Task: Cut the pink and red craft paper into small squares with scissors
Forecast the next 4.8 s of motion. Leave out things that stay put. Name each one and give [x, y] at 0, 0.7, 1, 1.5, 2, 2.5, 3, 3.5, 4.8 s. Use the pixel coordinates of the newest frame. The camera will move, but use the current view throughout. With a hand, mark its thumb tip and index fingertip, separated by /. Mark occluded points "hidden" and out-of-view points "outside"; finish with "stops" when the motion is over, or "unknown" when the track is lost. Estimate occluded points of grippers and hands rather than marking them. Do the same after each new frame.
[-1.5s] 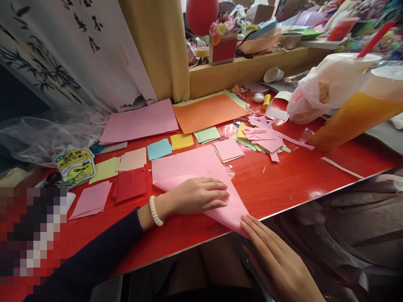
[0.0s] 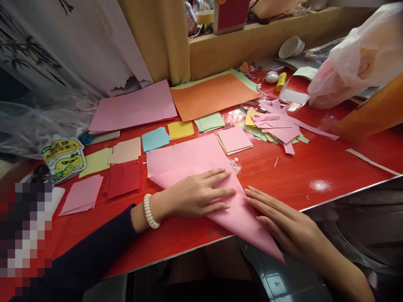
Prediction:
left hand: [226, 210]/[235, 192] [227, 210]/[234, 190] [228, 208]/[233, 187] [228, 206]/[233, 185] [229, 206]/[233, 183] [231, 206]/[233, 180] [231, 207]/[233, 180] [230, 207]/[233, 180] [213, 208]/[215, 181]
right hand: [261, 218]/[245, 200] [261, 218]/[245, 200] [263, 220]/[246, 200] [269, 248]/[249, 229] [272, 248]/[251, 228] [264, 245]/[252, 225] [265, 245]/[253, 227] [268, 245]/[247, 230] [255, 237]/[248, 231]

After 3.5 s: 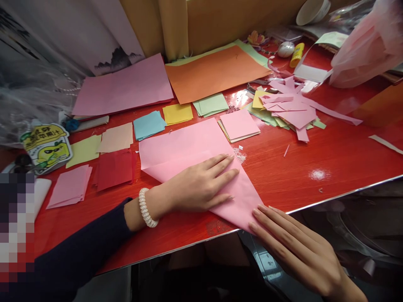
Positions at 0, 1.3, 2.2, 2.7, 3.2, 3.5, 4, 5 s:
large pink paper sheet: [201, 159] [207, 167] [197, 174] [192, 171] [197, 171] [200, 172] [192, 180] [192, 179]
left hand: [233, 200]/[237, 171] [214, 202]/[216, 172] [226, 270]/[232, 217] [193, 242]/[195, 198] [157, 211]/[159, 181] [158, 212]/[160, 182] [198, 246]/[201, 202] [158, 227]/[165, 197]
right hand: [272, 240]/[251, 225] [257, 231]/[252, 227] [244, 237]/[237, 221] [236, 237]/[230, 211] [274, 246]/[250, 220] [295, 259]/[272, 240] [291, 277]/[261, 250] [262, 248]/[249, 241]

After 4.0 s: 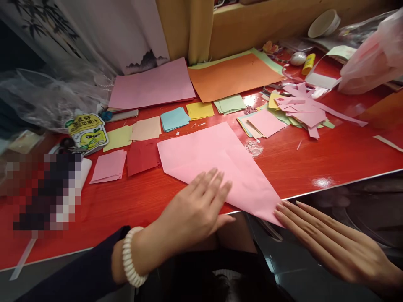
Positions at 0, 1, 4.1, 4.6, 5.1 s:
large pink paper sheet: [217, 164] [217, 163] [224, 183] [194, 197] hidden
black-handled scissors: hidden hidden [355, 220] [331, 228] hidden
left hand: [225, 216]/[226, 181] [187, 202]/[193, 178] [225, 230]/[238, 217] [157, 219]/[168, 226] unknown
right hand: [305, 239]/[279, 220] [277, 223]/[270, 210] [349, 229]/[313, 201] [340, 246]/[290, 209] unknown

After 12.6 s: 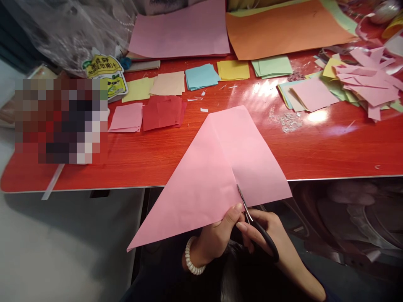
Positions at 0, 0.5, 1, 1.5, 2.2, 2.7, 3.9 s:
large pink paper sheet: [217, 172] [217, 173] [219, 174] [221, 175] [222, 176] [224, 177] [228, 177]
left hand: [239, 203]/[248, 240] [240, 204]/[250, 242] [241, 206]/[252, 244] [242, 208]/[252, 245] [243, 209]/[253, 246] [245, 212]/[252, 246] [246, 217]/[252, 247]
right hand: [232, 225]/[248, 239] [231, 225]/[248, 239] [231, 225]/[248, 242] [232, 223]/[249, 242] [233, 223]/[251, 244] stops

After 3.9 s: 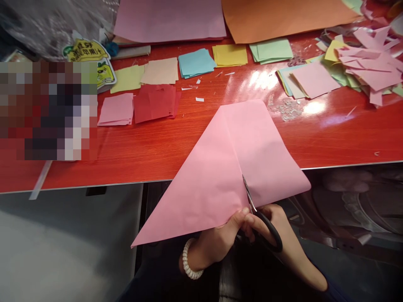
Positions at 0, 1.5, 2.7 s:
left hand: [245, 209]/[251, 238] [246, 213]/[253, 248] [249, 218]/[263, 249]
right hand: [235, 215]/[251, 237] [235, 212]/[237, 214] [237, 216]/[248, 220]

